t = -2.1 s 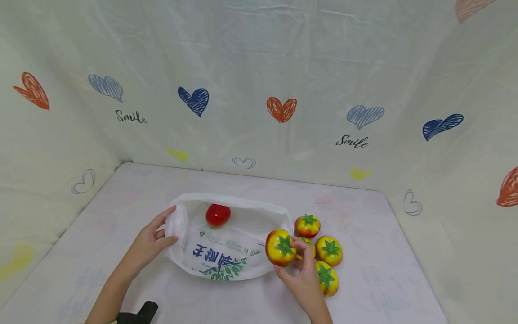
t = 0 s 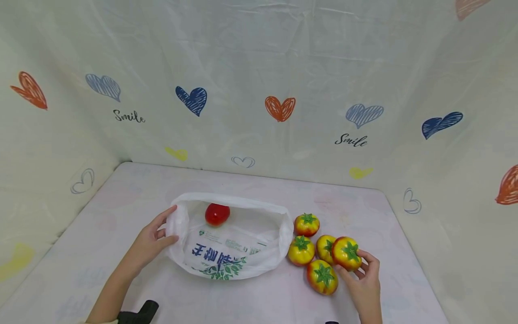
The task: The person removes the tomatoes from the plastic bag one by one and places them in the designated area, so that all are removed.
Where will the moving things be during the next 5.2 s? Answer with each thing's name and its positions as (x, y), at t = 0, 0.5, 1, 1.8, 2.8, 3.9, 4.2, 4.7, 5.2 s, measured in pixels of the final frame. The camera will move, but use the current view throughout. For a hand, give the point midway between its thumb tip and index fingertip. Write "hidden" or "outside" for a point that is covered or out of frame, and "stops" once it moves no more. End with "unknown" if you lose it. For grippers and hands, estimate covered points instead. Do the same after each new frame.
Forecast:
red and yellow tomato with green leaves: (346, 253) (354, 255) (357, 263) (352, 273) stops
right hand: (349, 259) (356, 261) (361, 268) (353, 278) (358, 265) (319, 252) (298, 250) (266, 248) (249, 235)

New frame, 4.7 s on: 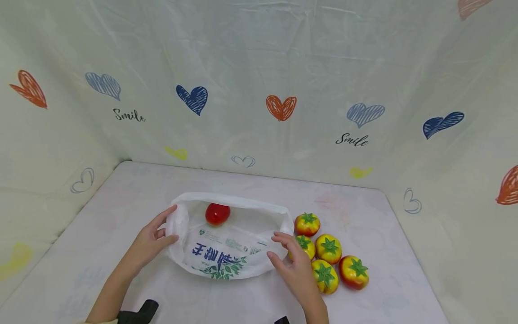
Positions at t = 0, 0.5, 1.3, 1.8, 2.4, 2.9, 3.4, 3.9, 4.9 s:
red and yellow tomato with green leaves: (218, 213) (218, 213) (218, 213) (218, 213) (212, 212) (209, 211) (208, 212) (208, 218) (214, 226)
right hand: (266, 248) (249, 234) (222, 222) (213, 223) (211, 212) (205, 208) (203, 211) (204, 218) (209, 228)

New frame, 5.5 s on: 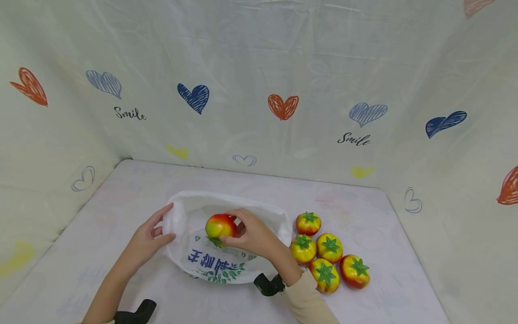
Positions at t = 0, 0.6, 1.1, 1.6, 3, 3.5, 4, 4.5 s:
red and yellow tomato with green leaves: (221, 229) (240, 234) (259, 235) (276, 233) (341, 234) (357, 236) (362, 240) (364, 241)
right hand: (218, 229) (240, 231) (262, 233) (282, 231) (354, 237) (368, 239) (375, 242) (376, 244)

